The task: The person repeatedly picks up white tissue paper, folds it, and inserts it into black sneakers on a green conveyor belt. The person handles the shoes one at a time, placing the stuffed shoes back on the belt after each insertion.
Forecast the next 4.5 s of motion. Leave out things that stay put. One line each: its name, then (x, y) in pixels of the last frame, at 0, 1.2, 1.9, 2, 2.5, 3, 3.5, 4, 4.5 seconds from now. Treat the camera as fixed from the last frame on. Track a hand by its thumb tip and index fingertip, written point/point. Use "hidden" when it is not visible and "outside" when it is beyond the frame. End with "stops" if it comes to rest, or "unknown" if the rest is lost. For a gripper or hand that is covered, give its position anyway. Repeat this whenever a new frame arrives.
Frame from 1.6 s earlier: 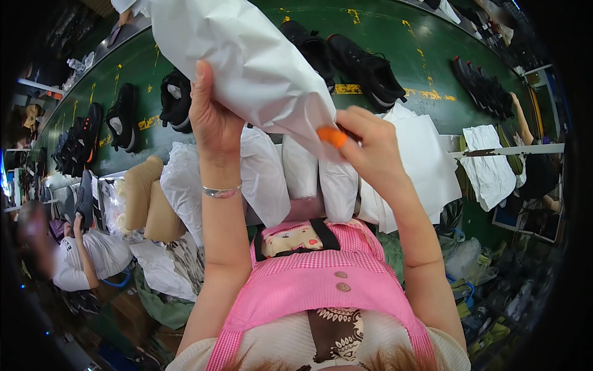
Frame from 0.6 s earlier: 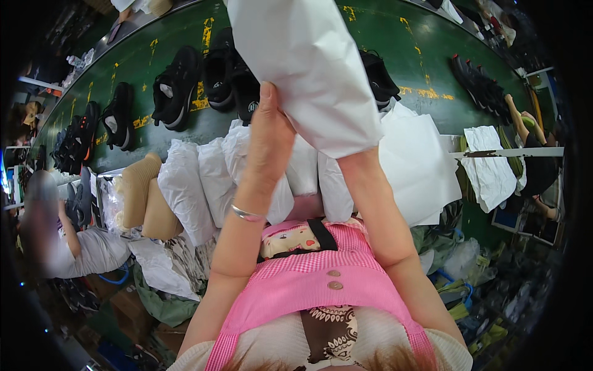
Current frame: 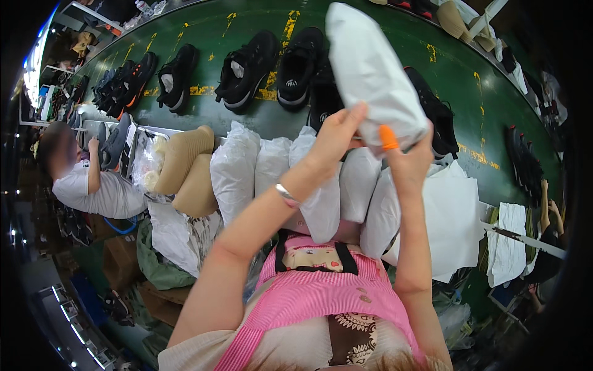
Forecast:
white tissue paper bundle: (375, 79) (361, 111) (338, 83) (337, 83) (331, 85) (321, 85) (318, 89) (314, 87) (298, 78)
black sneaker: (298, 67) (321, 65) (320, 73) (319, 72) (320, 84) (317, 82) (314, 88) (310, 85) (300, 78)
left hand: (363, 104)/(367, 109) (329, 77)/(338, 61) (330, 71)/(336, 65) (330, 72)/(335, 66) (330, 73)/(337, 65) (314, 85)/(309, 55) (315, 102)/(301, 98) (310, 95)/(293, 89) (294, 83)/(284, 73)
right hand: (380, 129)/(414, 111) (376, 126)/(400, 119) (337, 90)/(363, 81) (338, 94)/(360, 83) (329, 91)/(341, 81) (334, 88)/(345, 64) (322, 93)/(330, 73) (333, 83)/(335, 79) (366, 94)/(355, 88)

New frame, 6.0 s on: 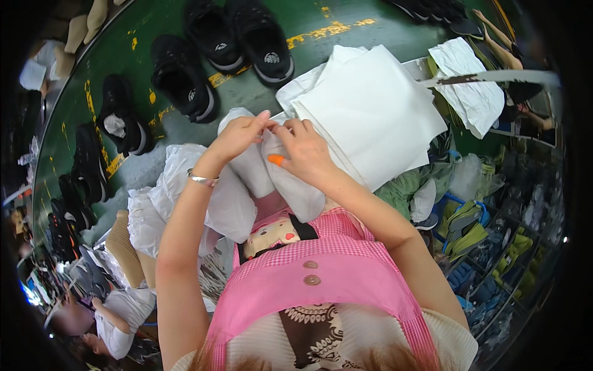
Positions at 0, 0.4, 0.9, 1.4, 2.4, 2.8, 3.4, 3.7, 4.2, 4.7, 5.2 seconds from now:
white paper shoe form: (296, 181) (300, 163) (287, 144) (315, 117) hidden hidden hidden hidden hidden hidden hidden
white tissue paper sheet: (371, 113) (371, 113) (376, 115) (380, 82) (247, 109) (169, 115) (178, 185) (136, 196) (87, 208) (109, 138) (64, 193)
left hand: (267, 108)/(274, 129) (281, 126)/(278, 119) (244, 123)/(249, 113) (318, 79)/(312, 61) (145, 70)/(154, 50) (130, 93)/(171, 59) (122, 140)/(150, 87) (89, 142)/(110, 96) (53, 189)/(63, 128) (92, 129)/(102, 93) (53, 196)/(57, 135)
right hand: (276, 156)/(277, 131) (286, 128)/(280, 116) (345, 105)/(348, 99) (374, 60)/(353, 46) (249, 74)/outside (199, 129)/(203, 20) (177, 87)/(194, 34) (211, 227)/(203, 94) (225, 149)/(205, 85) (173, 130)/(151, 111) (255, 58)/(189, 93)

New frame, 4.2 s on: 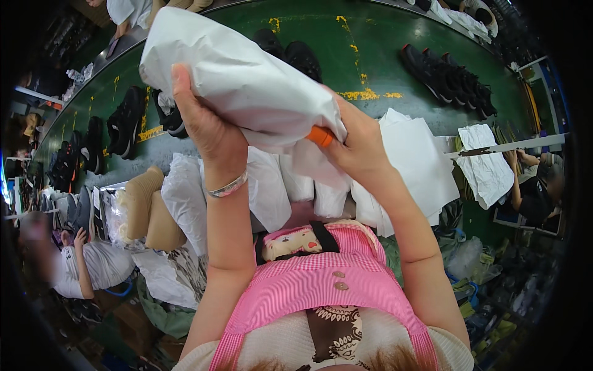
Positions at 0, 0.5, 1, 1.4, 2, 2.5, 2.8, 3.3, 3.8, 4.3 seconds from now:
black sneaker: (246, 87) (246, 87) (246, 87) (246, 87) (246, 87) (246, 87) (246, 87) (226, 84) (225, 89) (224, 97)
white tissue paper sheet: (243, 83) (254, 70) (223, 65) (266, 93) (238, 81) (257, 110) (230, 128) (248, 104) (225, 105) (222, 102)
left hand: (169, 70)/(197, 45) (191, 73)/(214, 53) (156, 79)/(186, 46) (207, 79)/(231, 56) (230, 108)/(255, 92) (238, 81)/(233, 76) (215, 106)/(213, 111) (223, 89)/(223, 71) (218, 97)/(219, 80) (216, 100)/(219, 85)
right hand: (309, 132)/(319, 83) (288, 98)/(292, 74) (352, 83)/(299, 85) (334, 99)/(294, 92) (278, 138)/(299, 98) (276, 138)/(294, 107) (240, 148)/(252, 113) (264, 119)/(292, 101) (237, 109)/(268, 97) (226, 115)/(242, 100)

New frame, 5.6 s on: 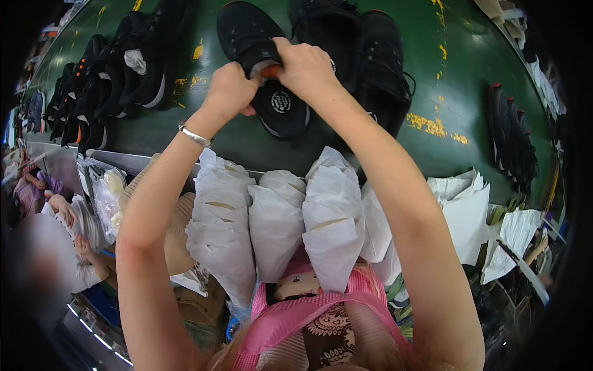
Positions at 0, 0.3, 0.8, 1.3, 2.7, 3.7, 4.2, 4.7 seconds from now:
black sneaker: (263, 70) (260, 71) (317, 113) stops
black sneaker: (326, 37) (325, 57) (441, 124) (480, 107) stops
black sneaker: (383, 74) (381, 95) (463, 130) (423, 71) stops
white tissue paper sheet: (264, 69) (255, 56) (287, 109) stops
white tissue paper sheet: (461, 221) (461, 221) (461, 221) (461, 221) (514, 286) (473, 248) (484, 258) (470, 268)
left hand: (264, 75)/(243, 87) (242, 57)/(229, 55) (377, 155)/(380, 142) (394, 190)/(381, 189) (478, 183)/(477, 162) (524, 183)/(519, 135) (484, 190)/(478, 142) (488, 226)/(471, 160)
right hand: (268, 72)/(276, 42) (316, 85)/(325, 70) (420, 127)/(427, 112) (376, 204)/(388, 184) (502, 255)/(522, 222) (500, 211)/(517, 172) (493, 229)/(498, 182) (513, 213)/(472, 193)

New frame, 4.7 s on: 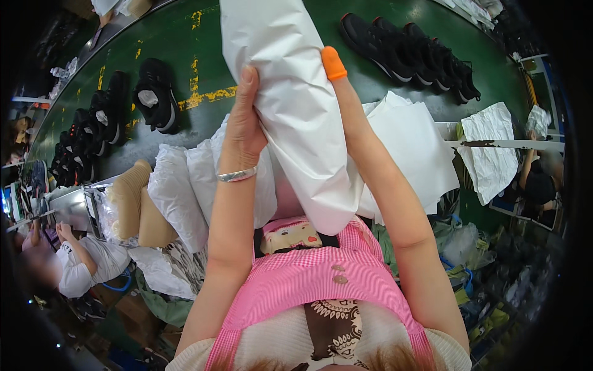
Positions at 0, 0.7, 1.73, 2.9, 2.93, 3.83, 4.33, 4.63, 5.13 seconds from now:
black sneaker: (212, 31) (212, 31) (212, 31) (212, 31) (212, 31) (226, 42) (210, 58) (213, 68) (213, 74)
white tissue paper sheet: (292, 107) (250, 55) (247, 61) (260, 82) (259, 92) (236, 82) (212, 72) (206, 68) (206, 73)
left hand: (246, 63)/(269, 56) (192, 46)/(222, 27) (221, 79)/(233, 55) (236, 75)/(202, 65) (235, 73)/(201, 62) (222, 51)/(205, 44) (207, 76)/(202, 67) (208, 77)/(205, 69) (207, 63)/(208, 58)
right hand: (327, 50)/(288, 72) (320, 84)/(338, 53) (323, 73)/(284, 70) (291, 126)/(309, 88) (293, 129)/(310, 91) (253, 105)/(279, 72) (231, 76)/(252, 51) (217, 79)/(233, 60) (215, 82)/(225, 68)

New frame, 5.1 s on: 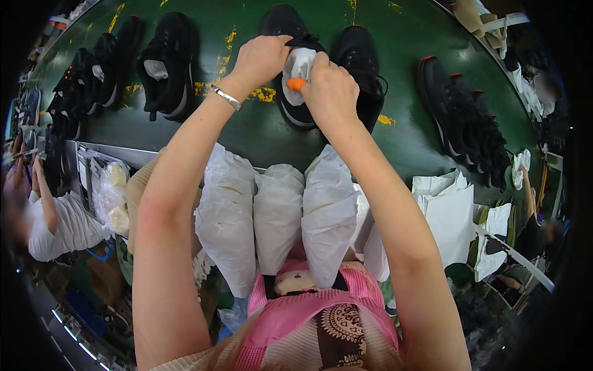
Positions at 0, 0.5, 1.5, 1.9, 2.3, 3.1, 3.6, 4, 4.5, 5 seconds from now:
black sneaker: (294, 67) (287, 71) (278, 68) (328, 84) (356, 92) stops
black sneaker: (359, 76) (359, 76) (359, 76) (381, 116) (395, 118) (395, 118) (395, 118) (395, 118) (395, 118) hidden
white tissue paper sheet: (298, 72) (290, 60) (271, 64) (330, 71) (364, 95) stops
white paper shoe form: (375, 252) (375, 252) (375, 252) (375, 252) (398, 238) (387, 246) (382, 239) (410, 256) (460, 222) hidden
left hand: (288, 47)/(289, 39) (282, 50)/(284, 35) (272, 76)/(255, 72) (324, 82)/(306, 80) (406, 180)/(402, 174) (400, 192)/(386, 192) (385, 178)/(377, 167) (422, 240)/(411, 226) (453, 202)/(446, 190) (465, 219)/(464, 199)
right hand: (294, 81)/(318, 70) (292, 74)/(304, 64) (289, 69)/(297, 46) (378, 148)/(384, 138) (402, 213)/(410, 203) (384, 212)/(399, 207) (386, 224)/(398, 217) (434, 209)/(440, 204) (465, 212)/(463, 210) (471, 215)/(499, 188)

